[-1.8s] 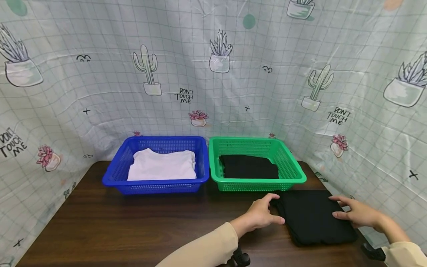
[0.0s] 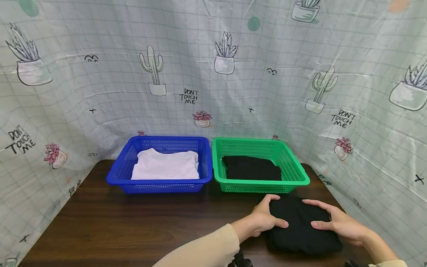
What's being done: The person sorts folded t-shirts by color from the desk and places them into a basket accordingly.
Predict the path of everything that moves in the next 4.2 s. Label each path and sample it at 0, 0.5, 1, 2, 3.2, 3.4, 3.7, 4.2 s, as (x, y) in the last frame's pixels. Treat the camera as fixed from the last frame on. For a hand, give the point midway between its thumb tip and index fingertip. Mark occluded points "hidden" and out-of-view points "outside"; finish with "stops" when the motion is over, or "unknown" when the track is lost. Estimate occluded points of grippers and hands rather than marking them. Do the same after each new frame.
folded black t-shirt: (302, 223) (298, 200) (272, 160) (254, 162) (252, 166) stops
left hand: (284, 209) (277, 185) (257, 147) (243, 152) (242, 160) (242, 161) (242, 163) (241, 165)
right hand: (307, 208) (305, 186) (283, 151) (264, 157) (265, 162) stops

